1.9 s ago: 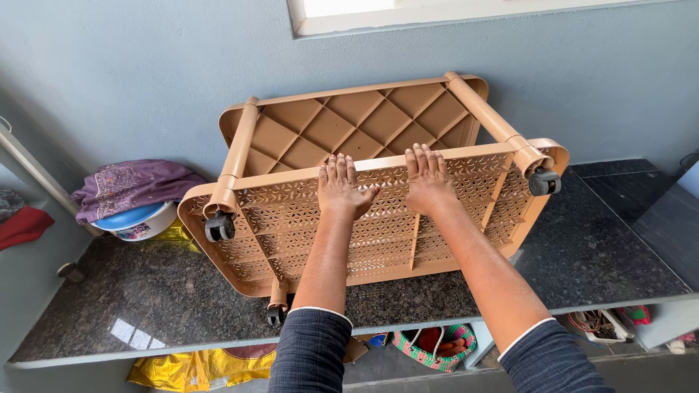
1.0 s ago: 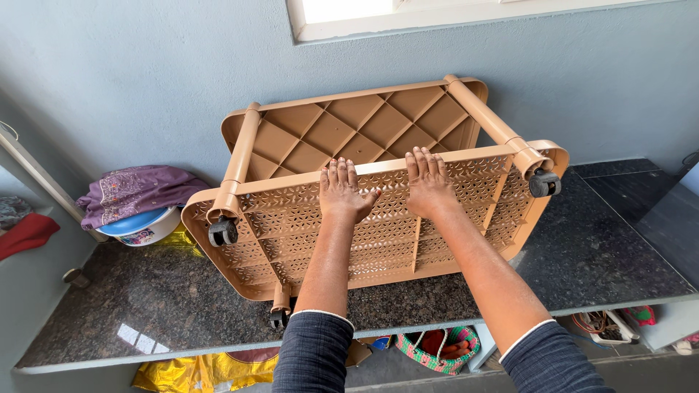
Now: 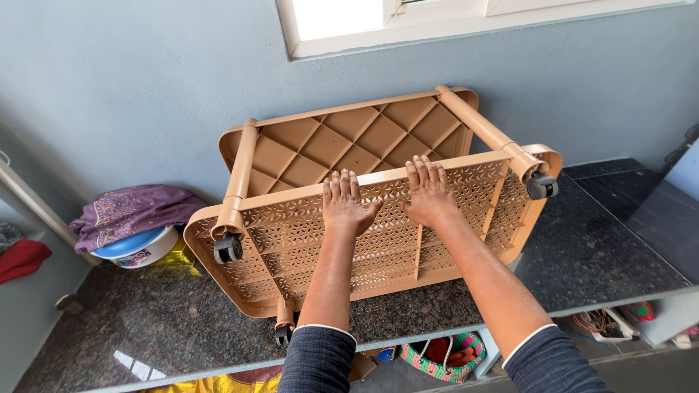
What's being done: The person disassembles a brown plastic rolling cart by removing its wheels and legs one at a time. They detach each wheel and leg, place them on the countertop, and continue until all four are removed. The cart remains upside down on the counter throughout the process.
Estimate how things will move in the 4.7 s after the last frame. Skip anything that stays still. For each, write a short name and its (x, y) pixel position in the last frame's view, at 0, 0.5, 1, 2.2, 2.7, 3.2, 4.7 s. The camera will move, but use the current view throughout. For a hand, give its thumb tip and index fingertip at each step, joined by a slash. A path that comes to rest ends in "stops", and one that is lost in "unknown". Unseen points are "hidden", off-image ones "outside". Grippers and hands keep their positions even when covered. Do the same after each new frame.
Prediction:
black caster wheel with short brown leg: (536, 179) (536, 179) (536, 179) (523, 174) (516, 167) stops
left hand: (380, 199)/(350, 170) (381, 199)/(352, 171) (373, 199)/(349, 173) (476, 180)/(450, 158) (480, 181)/(488, 151) (478, 185)/(497, 152) (477, 183)/(497, 149)
right hand: (405, 201)/(411, 160) (406, 205)/(413, 161) (413, 202)/(413, 163) (501, 173)/(511, 155) (493, 168)/(521, 163) (496, 169)/(518, 163) (494, 174)/(518, 158)

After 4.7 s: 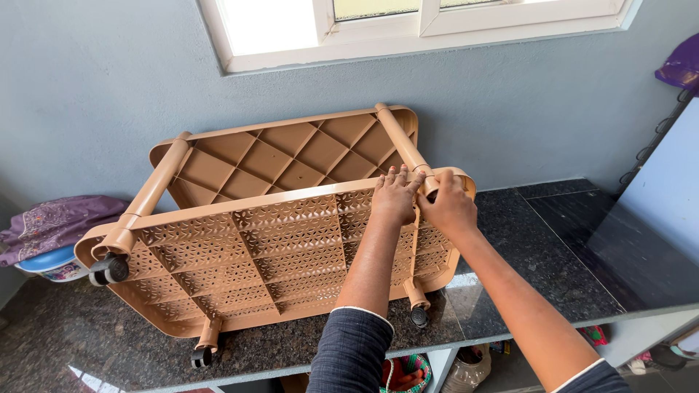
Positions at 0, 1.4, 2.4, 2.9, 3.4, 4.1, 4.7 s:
left hand: (404, 204)/(425, 169) (408, 199)/(423, 172) (408, 202)/(423, 172) (405, 202)/(423, 172) (404, 200)/(423, 171) (414, 187)/(419, 177) (406, 184)/(415, 178)

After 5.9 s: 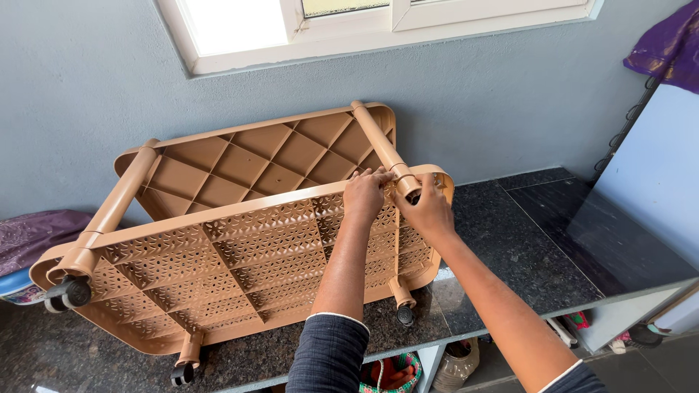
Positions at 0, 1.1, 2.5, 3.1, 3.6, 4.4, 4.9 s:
black caster wheel with short brown leg: (412, 192) (412, 190) (407, 195) (420, 210) (419, 197) (403, 184) (429, 171)
left hand: (383, 181)/(393, 175) (382, 182)/(392, 175) (380, 185)/(394, 175) (383, 184)/(391, 171) (397, 178)/(386, 160) (391, 164)/(382, 163) (413, 153)/(404, 156)
right hand: (395, 197)/(418, 182) (393, 194)/(415, 177) (396, 206)/(415, 182) (411, 227)/(426, 194) (401, 206)/(423, 190) (443, 178)/(419, 187) (477, 178)/(445, 185)

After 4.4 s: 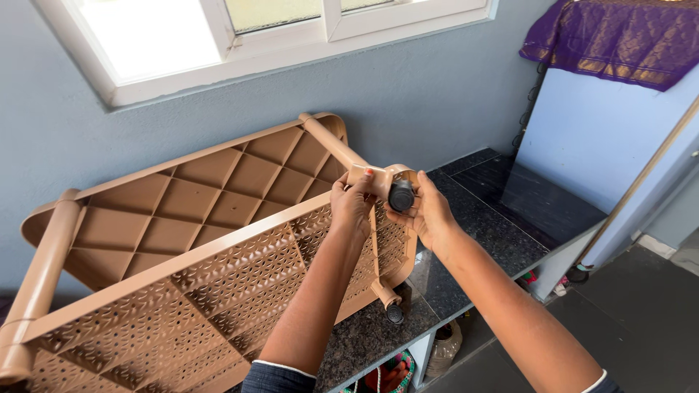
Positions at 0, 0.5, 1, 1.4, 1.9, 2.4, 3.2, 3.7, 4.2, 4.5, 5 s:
black caster wheel with short brown leg: (383, 188) (405, 170) (446, 153) (471, 148) (482, 146) (479, 134) (461, 113) (454, 107) (453, 103) (451, 112) (449, 130)
left hand: (367, 170)/(355, 171) (385, 156)/(374, 161) (426, 144)/(408, 153) (450, 140)/(431, 150) (461, 139)/(442, 151) (454, 131)/(441, 140) (436, 112)/(432, 117) (430, 109)/(426, 115) (434, 110)/(427, 114) (434, 115)/(426, 122) (435, 137)/(428, 141)
right hand: (422, 174)/(399, 187) (451, 168)/(423, 180) (493, 145)/(459, 156) (513, 139)/(485, 148) (513, 137)/(494, 145) (505, 127)/(488, 134) (482, 110)/(470, 117) (473, 104)/(462, 111) (470, 101)/(461, 108) (465, 110)/(457, 116) (462, 128)/(457, 134)

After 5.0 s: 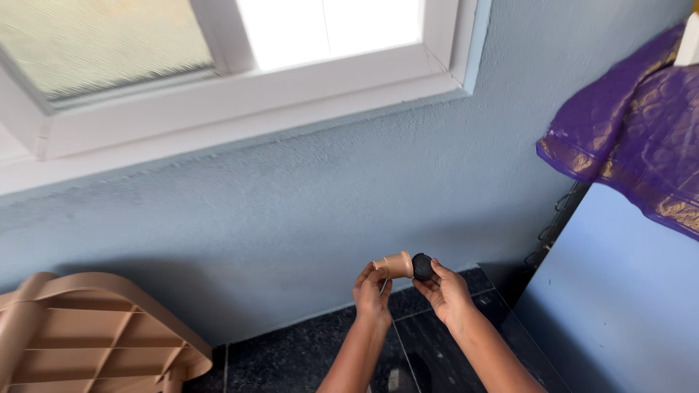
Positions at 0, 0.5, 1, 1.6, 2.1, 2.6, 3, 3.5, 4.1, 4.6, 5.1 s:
black caster wheel with short brown leg: (404, 265) (425, 282) (426, 299) (420, 296) (417, 291) (427, 299) stops
left hand: (380, 268)/(375, 263) (406, 290)/(398, 283) (407, 311)/(402, 299) (408, 307)/(397, 295) (393, 307)/(391, 293) (382, 315)/(376, 293) (366, 321)/(356, 293) (320, 327)/(304, 290) (185, 362)/(147, 300) outside/(30, 385) outside
right hand: (434, 260)/(427, 264) (449, 281)/(445, 283) (447, 298)/(443, 298) (440, 300)/(442, 294) (424, 298)/(429, 281) (394, 312)/(397, 288) (374, 316)/(380, 283) (329, 317)/(338, 272) (212, 361)/(246, 285) outside/(178, 340) outside

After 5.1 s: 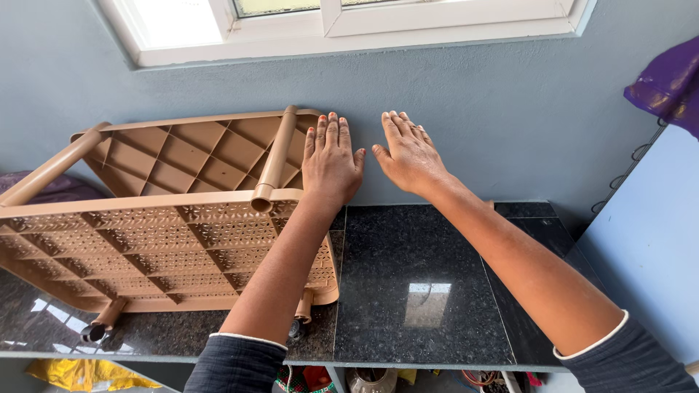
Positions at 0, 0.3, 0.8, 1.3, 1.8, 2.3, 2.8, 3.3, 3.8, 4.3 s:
left hand: (362, 148)/(339, 117) (337, 155)/(313, 126) (263, 170)/(239, 139) (170, 187)/(144, 155) (107, 193)/(78, 161) (60, 189)/(33, 160) (43, 180)/(21, 154) (28, 190)/(31, 168) (40, 219)/(47, 190) (34, 219)/(38, 190)
right hand: (375, 147)/(387, 115) (350, 150)/(361, 117) (276, 161)/(290, 126) (184, 170)/(207, 135) (128, 177)/(152, 141) (83, 182)/(110, 151) (70, 184)/(91, 153) (58, 197)/(87, 171) (11, 213)/(30, 204) (10, 212)/(54, 218)

